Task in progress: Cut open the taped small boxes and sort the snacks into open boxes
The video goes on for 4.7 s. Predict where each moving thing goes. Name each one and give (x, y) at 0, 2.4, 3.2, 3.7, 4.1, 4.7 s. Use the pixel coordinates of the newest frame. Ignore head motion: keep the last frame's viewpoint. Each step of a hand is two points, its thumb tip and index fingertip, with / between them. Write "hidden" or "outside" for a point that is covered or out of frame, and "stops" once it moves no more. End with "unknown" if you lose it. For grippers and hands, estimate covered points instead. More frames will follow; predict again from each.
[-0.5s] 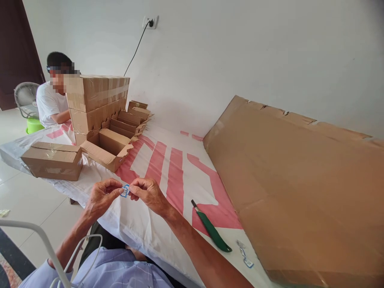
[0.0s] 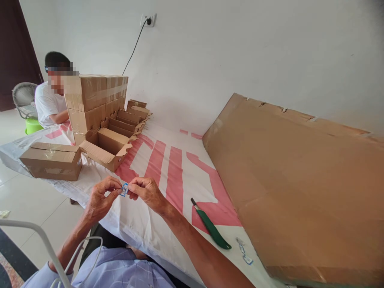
small taped cardboard box: (52, 162) (52, 162) (52, 162) (52, 162) (61, 166) (71, 170)
right hand: (126, 186)/(128, 192) (124, 191)/(120, 193) unknown

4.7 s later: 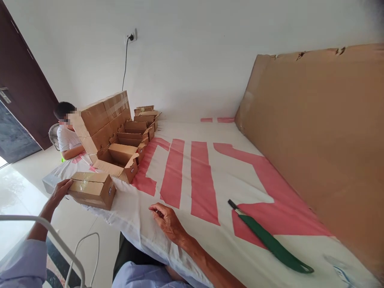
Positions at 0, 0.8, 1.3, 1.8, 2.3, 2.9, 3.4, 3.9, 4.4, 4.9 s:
small taped cardboard box: (92, 190) (154, 201) (156, 203) (161, 204) (161, 203) (157, 198) (160, 200) (160, 203) (159, 206) (160, 207)
green utility knife: (270, 242) (270, 242) (270, 242) (270, 242) (270, 242) (270, 242) (255, 220) (228, 205) (176, 197) (173, 197)
left hand: (75, 179)/(75, 182) (125, 192)/(128, 186) (128, 197)/(128, 191) (131, 197)/(134, 194) (134, 197)/(135, 192) (133, 191)/(134, 183) (134, 194)/(135, 188) (134, 198)/(137, 190) (134, 200)/(138, 191) (134, 202)/(137, 190)
right hand: (152, 211)/(148, 212) (192, 206)/(178, 196) (191, 206)/(178, 197) (196, 204)/(183, 199) (197, 204)/(183, 200) (204, 207)/(197, 205) (260, 232)/(258, 227) (227, 211)/(222, 211) (176, 203)/(169, 200) (171, 201)/(162, 197)

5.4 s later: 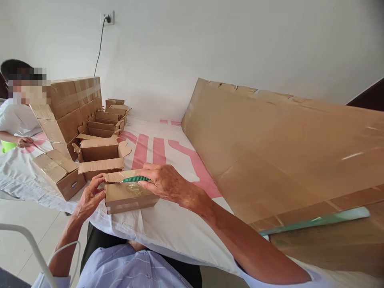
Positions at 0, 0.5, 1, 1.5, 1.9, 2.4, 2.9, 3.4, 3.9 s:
small taped cardboard box: (131, 193) (133, 190) (134, 190) (134, 192) (132, 189) (138, 196) (138, 198) (139, 197) (140, 194)
green utility knife: (136, 179) (162, 170) (189, 192) (195, 199) stops
open empty cardboard box: (101, 156) (101, 156) (101, 156) (101, 156) (101, 156) (101, 156) (95, 156) (95, 155) (60, 125)
left hand: (108, 189)/(111, 180) (108, 188)/(109, 178) (107, 187)/(109, 175) (117, 204)/(113, 166) (117, 200)/(115, 167) (111, 174)/(111, 172) (86, 179)/(79, 172) (89, 170)/(92, 151) (51, 141)/(47, 141)
right hand: (141, 180)/(134, 179) (169, 171)/(166, 177) (190, 195)/(186, 192) (156, 202)/(150, 181) (152, 203)/(157, 181) (156, 214)/(159, 192) (155, 217)/(159, 195) (156, 216)/(159, 194) (157, 215)/(162, 194)

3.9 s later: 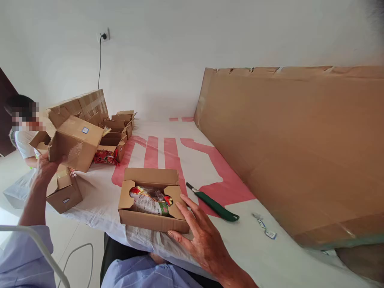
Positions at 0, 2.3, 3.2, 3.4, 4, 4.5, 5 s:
open empty cardboard box: (109, 147) (101, 152) stops
left hand: (64, 156)/(61, 156) (111, 165)/(104, 163) (117, 171)/(111, 167) (120, 175)/(118, 171) (133, 195)/(131, 176) (114, 191)/(123, 184) (121, 193)/(125, 191)
right hand: (173, 225)/(175, 202) (175, 225)/(173, 202) (174, 220)/(174, 192) (174, 221)/(177, 191) (175, 198)/(171, 179) (190, 196)/(181, 190) (169, 195)/(173, 200)

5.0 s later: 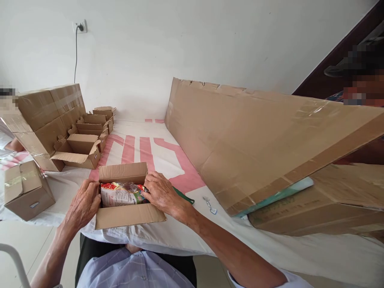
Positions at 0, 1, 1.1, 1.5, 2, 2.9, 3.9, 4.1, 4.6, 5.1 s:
small taped cardboard box: (126, 196) (142, 194) (140, 190) stops
red and clear rice cracker bag: (123, 194) (129, 171) (129, 171) (136, 188) (117, 155) (110, 140) (112, 129) (114, 131) (120, 143) (120, 147)
left hand: (97, 192)/(101, 189) (107, 193)/(100, 168) (103, 187)/(101, 167) (109, 182)/(127, 170) (109, 164)/(104, 147) (105, 158)/(103, 146) (109, 149)/(105, 134) (111, 149)/(107, 135) (114, 158)/(111, 146) (116, 163)/(113, 150)
right hand: (143, 190)/(146, 194) (159, 138)/(154, 143) (160, 133)/(154, 139) (147, 120)/(137, 128) (134, 162)/(133, 167) (122, 150)/(118, 152) (123, 144)/(120, 141) (123, 144)/(121, 141) (125, 156)/(125, 154) (129, 160)/(128, 159)

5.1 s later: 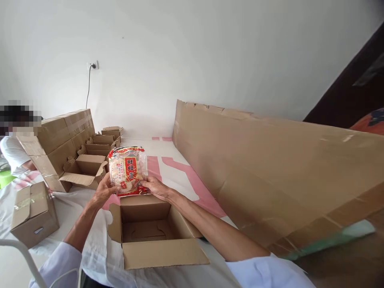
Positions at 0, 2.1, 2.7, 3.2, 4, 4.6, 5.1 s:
red and clear rice cracker bag: (128, 171) (139, 170) (98, 182) (93, 179) (92, 174) (95, 168) (92, 169)
open empty cardboard box: (85, 170) (98, 161) (97, 156) stops
left hand: (123, 187)/(121, 172) (104, 177)/(97, 172) (89, 193)/(83, 190) (98, 186)/(88, 176) (101, 182)/(90, 171) (103, 175)/(93, 165) (101, 177)/(90, 168)
right hand: (137, 184)/(136, 182) (151, 170)/(153, 174) (107, 176)/(108, 179) (113, 171)/(111, 172) (170, 194)/(167, 190) (167, 195)/(162, 199) (165, 196)/(180, 207)

